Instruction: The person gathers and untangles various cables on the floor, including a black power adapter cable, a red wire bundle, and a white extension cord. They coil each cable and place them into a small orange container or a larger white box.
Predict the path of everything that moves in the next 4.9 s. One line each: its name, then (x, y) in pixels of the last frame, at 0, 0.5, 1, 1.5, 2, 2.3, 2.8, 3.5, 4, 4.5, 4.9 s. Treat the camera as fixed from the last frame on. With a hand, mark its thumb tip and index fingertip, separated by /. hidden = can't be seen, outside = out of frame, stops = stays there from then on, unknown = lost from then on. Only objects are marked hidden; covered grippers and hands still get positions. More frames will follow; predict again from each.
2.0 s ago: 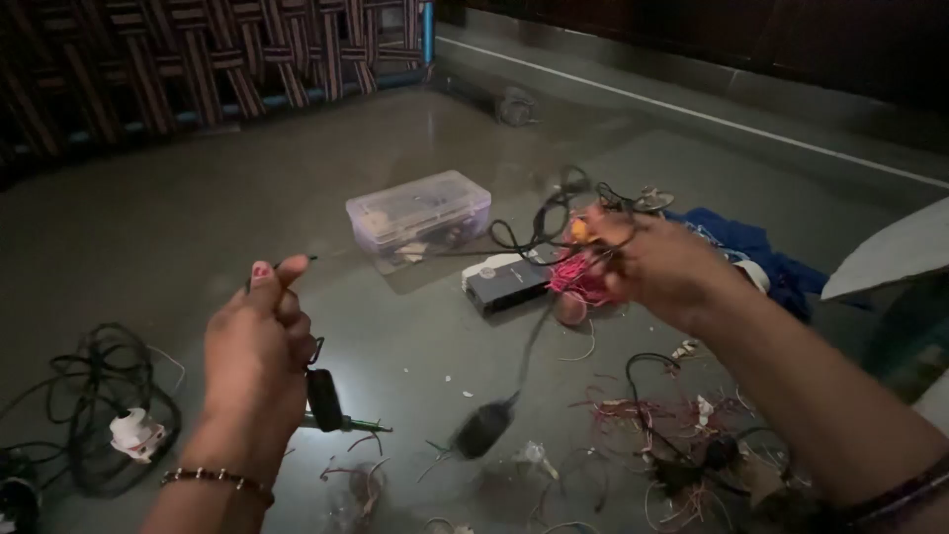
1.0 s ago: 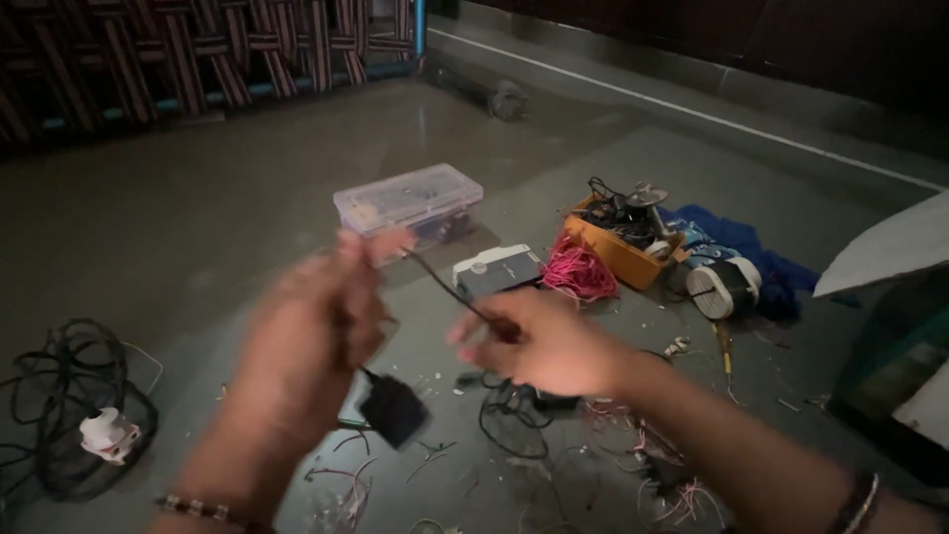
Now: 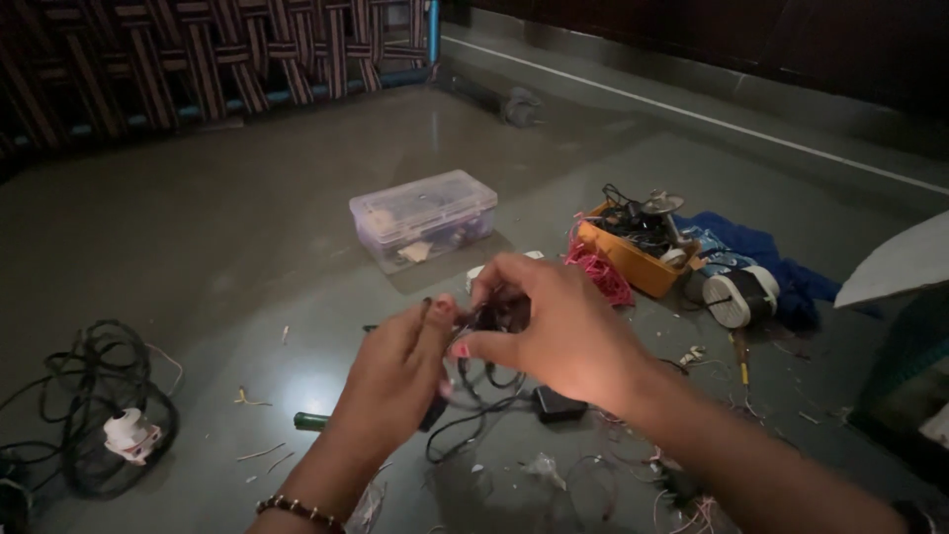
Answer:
black power adapters with tangled cables: (477, 349) (468, 339) (461, 334) (447, 371) (422, 360) (455, 360) (462, 355) (414, 297) (399, 354) (393, 302) (367, 293)
left hand: (447, 303)/(460, 344) (440, 308)/(434, 323) (297, 261)/(323, 275) (321, 241)/(373, 235) (309, 252)/(284, 219) (432, 355)/(436, 331) (447, 336)/(446, 372) (355, 281)/(375, 304) (400, 290)/(431, 333) (353, 269)/(344, 321) (287, 229)/(364, 259)
right hand: (465, 347)/(481, 309) (476, 346)/(469, 312) (540, 313)/(515, 294) (442, 354)/(434, 358) (454, 370)/(454, 371) (473, 372)/(464, 349) (477, 337)/(464, 303) (573, 265)/(572, 250) (439, 350)/(406, 338) (435, 375)/(453, 251) (443, 375)/(433, 402)

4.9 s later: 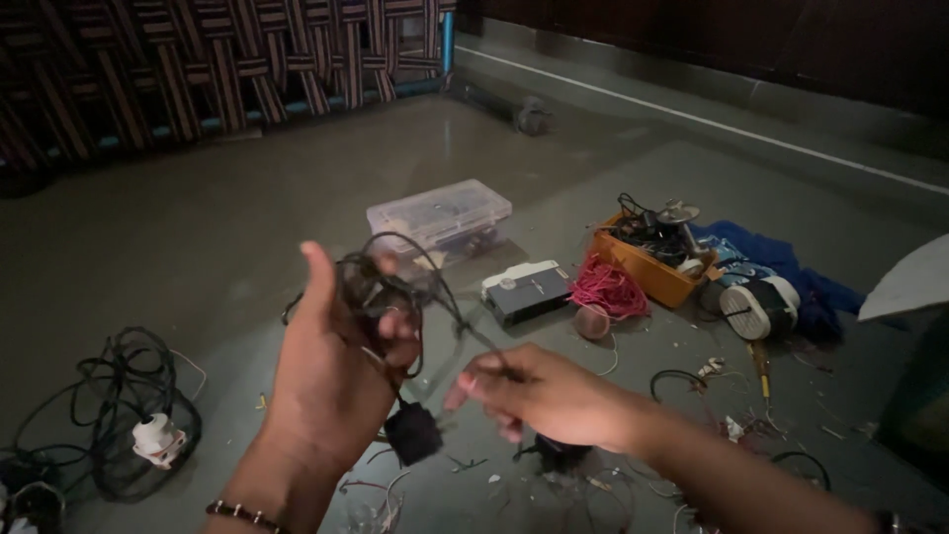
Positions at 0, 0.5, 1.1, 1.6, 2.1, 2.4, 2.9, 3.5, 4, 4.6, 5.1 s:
black power adapters with tangled cables: (393, 304) (338, 322) (405, 337) (376, 326) (316, 319) (297, 347) (356, 335) (445, 356) (437, 379) (451, 368) (528, 315)
left hand: (319, 242)/(392, 271) (184, 264)/(301, 310) (441, 323)/(443, 315) (424, 304)/(442, 336) (336, 277)/(359, 296) (274, 272)/(308, 285) (375, 283)/(393, 299) (406, 284)/(440, 262) (390, 288)/(420, 323) (411, 282)/(454, 328) (459, 328)/(505, 335)
right hand: (466, 385)/(456, 412) (481, 412)/(494, 424) (508, 343)/(493, 341) (501, 361)/(500, 357) (511, 333)/(515, 329) (518, 355)/(546, 333) (473, 443)/(470, 374) (462, 378)/(481, 333) (439, 415)/(465, 376) (427, 405)/(422, 342) (522, 333)/(534, 312)

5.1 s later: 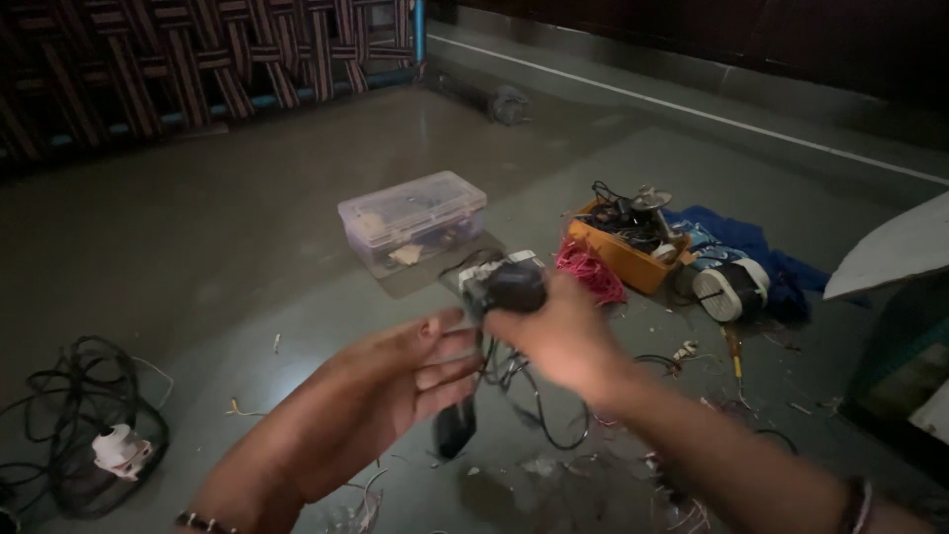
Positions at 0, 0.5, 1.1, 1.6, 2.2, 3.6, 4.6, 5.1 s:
black power adapters with tangled cables: (501, 304) (519, 247) (513, 296) (457, 349) (468, 329) (461, 352) (451, 332) (420, 295)
left hand: (425, 319)/(474, 325) (534, 427)/(486, 302) (448, 350)/(429, 354) (418, 322)/(428, 325) (424, 311)/(431, 299) (522, 385)/(481, 340) (462, 330)/(472, 334) (432, 307)/(431, 323)
right hand: (495, 322)/(508, 300) (508, 260)/(498, 242) (513, 302)/(509, 284) (458, 400)/(435, 324) (444, 370)/(422, 326) (497, 282)/(456, 324) (474, 286)/(450, 320) (480, 292)/(473, 298)

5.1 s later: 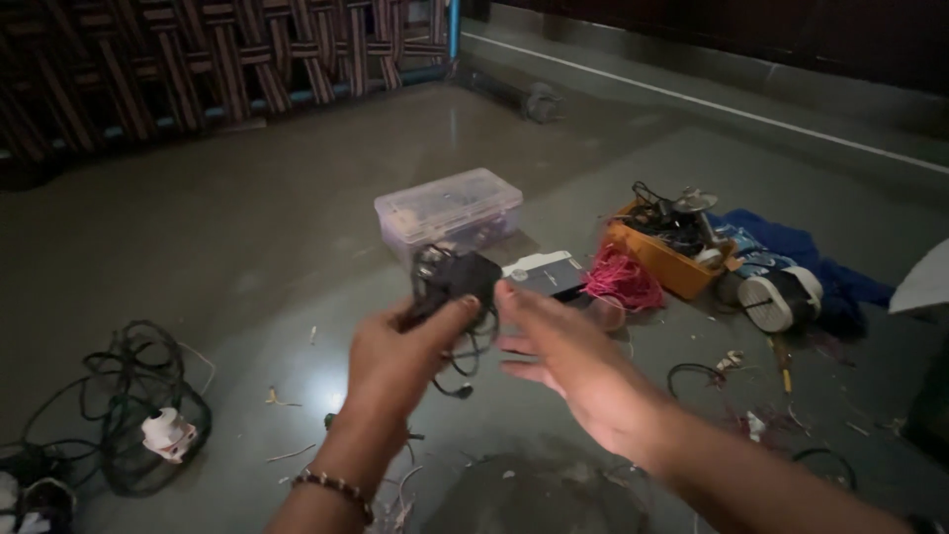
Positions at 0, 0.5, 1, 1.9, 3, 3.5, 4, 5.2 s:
black power adapters with tangled cables: (452, 294) (243, 322) (265, 324) (261, 336) stops
red wire bundle: (621, 280) (621, 280) (621, 280) (624, 266) (578, 477) (576, 479) (558, 346) (539, 364)
small brown cup: (605, 313) (605, 313) hidden hidden (653, 474) (660, 476) (670, 479) (670, 479)
left hand: (467, 307)/(462, 323) (252, 323)/(218, 366) (284, 335)/(195, 343) (472, 353)/(456, 276) (545, 507)/(538, 408) (546, 481)/(526, 446) (551, 365)/(546, 342) (504, 347)/(506, 325)
right hand: (515, 293)/(505, 298) (516, 314)/(519, 324) (533, 292)/(536, 296) (572, 343)/(581, 264) (632, 481)/(583, 461) outside/(577, 453) (564, 362)/(551, 323) (541, 342)/(531, 335)

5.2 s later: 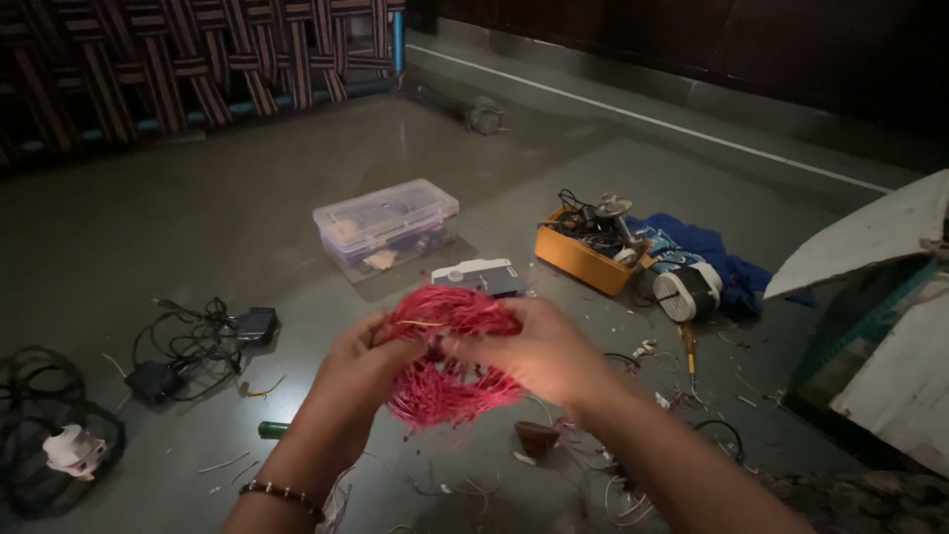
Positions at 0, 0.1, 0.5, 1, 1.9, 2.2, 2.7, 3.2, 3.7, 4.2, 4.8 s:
red wire bundle: (449, 356) (441, 357) (430, 380) (445, 400) (421, 353) (441, 389) (451, 333) (477, 299) (466, 352) (464, 371) (428, 358)
left hand: (430, 344)/(435, 325) (407, 330)/(414, 321) (415, 344)/(413, 330) (429, 378)/(429, 323) (394, 309)/(422, 319) (431, 329)/(454, 332) (390, 336)/(376, 288) (345, 279)/(382, 320) (372, 296)/(389, 337) (476, 352)/(483, 345) (436, 326)/(445, 341)
right hand: (458, 337)/(455, 332) (447, 357)/(446, 348) (458, 392)/(465, 337) (442, 406)/(438, 384) (459, 347)/(461, 318) (423, 335)/(420, 323) (482, 280)/(458, 319) (478, 287)/(483, 290) (444, 345)/(435, 350) (461, 272)/(483, 336) (447, 308)/(485, 245)

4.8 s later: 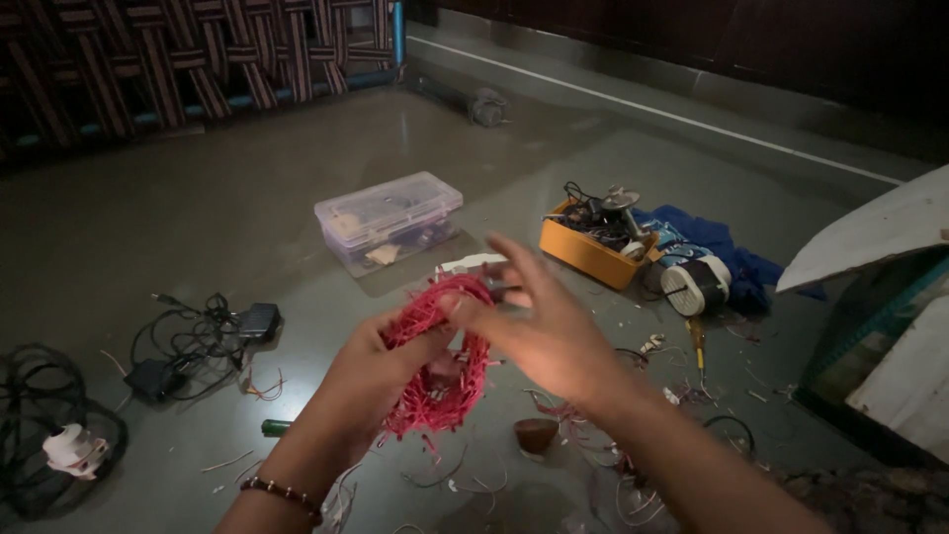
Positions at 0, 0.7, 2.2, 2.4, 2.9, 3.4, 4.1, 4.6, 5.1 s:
red wire bundle: (436, 356) (468, 335) outside outside outside outside outside outside hidden
left hand: (444, 323)/(453, 339) (467, 349)/(481, 344) outside outside outside outside outside (644, 349)/(619, 257) (504, 354)/(491, 262)
right hand: (456, 305)/(493, 241) (518, 262)/(489, 288) outside outside outside outside outside (647, 343)/(638, 262) (529, 339)/(530, 262)

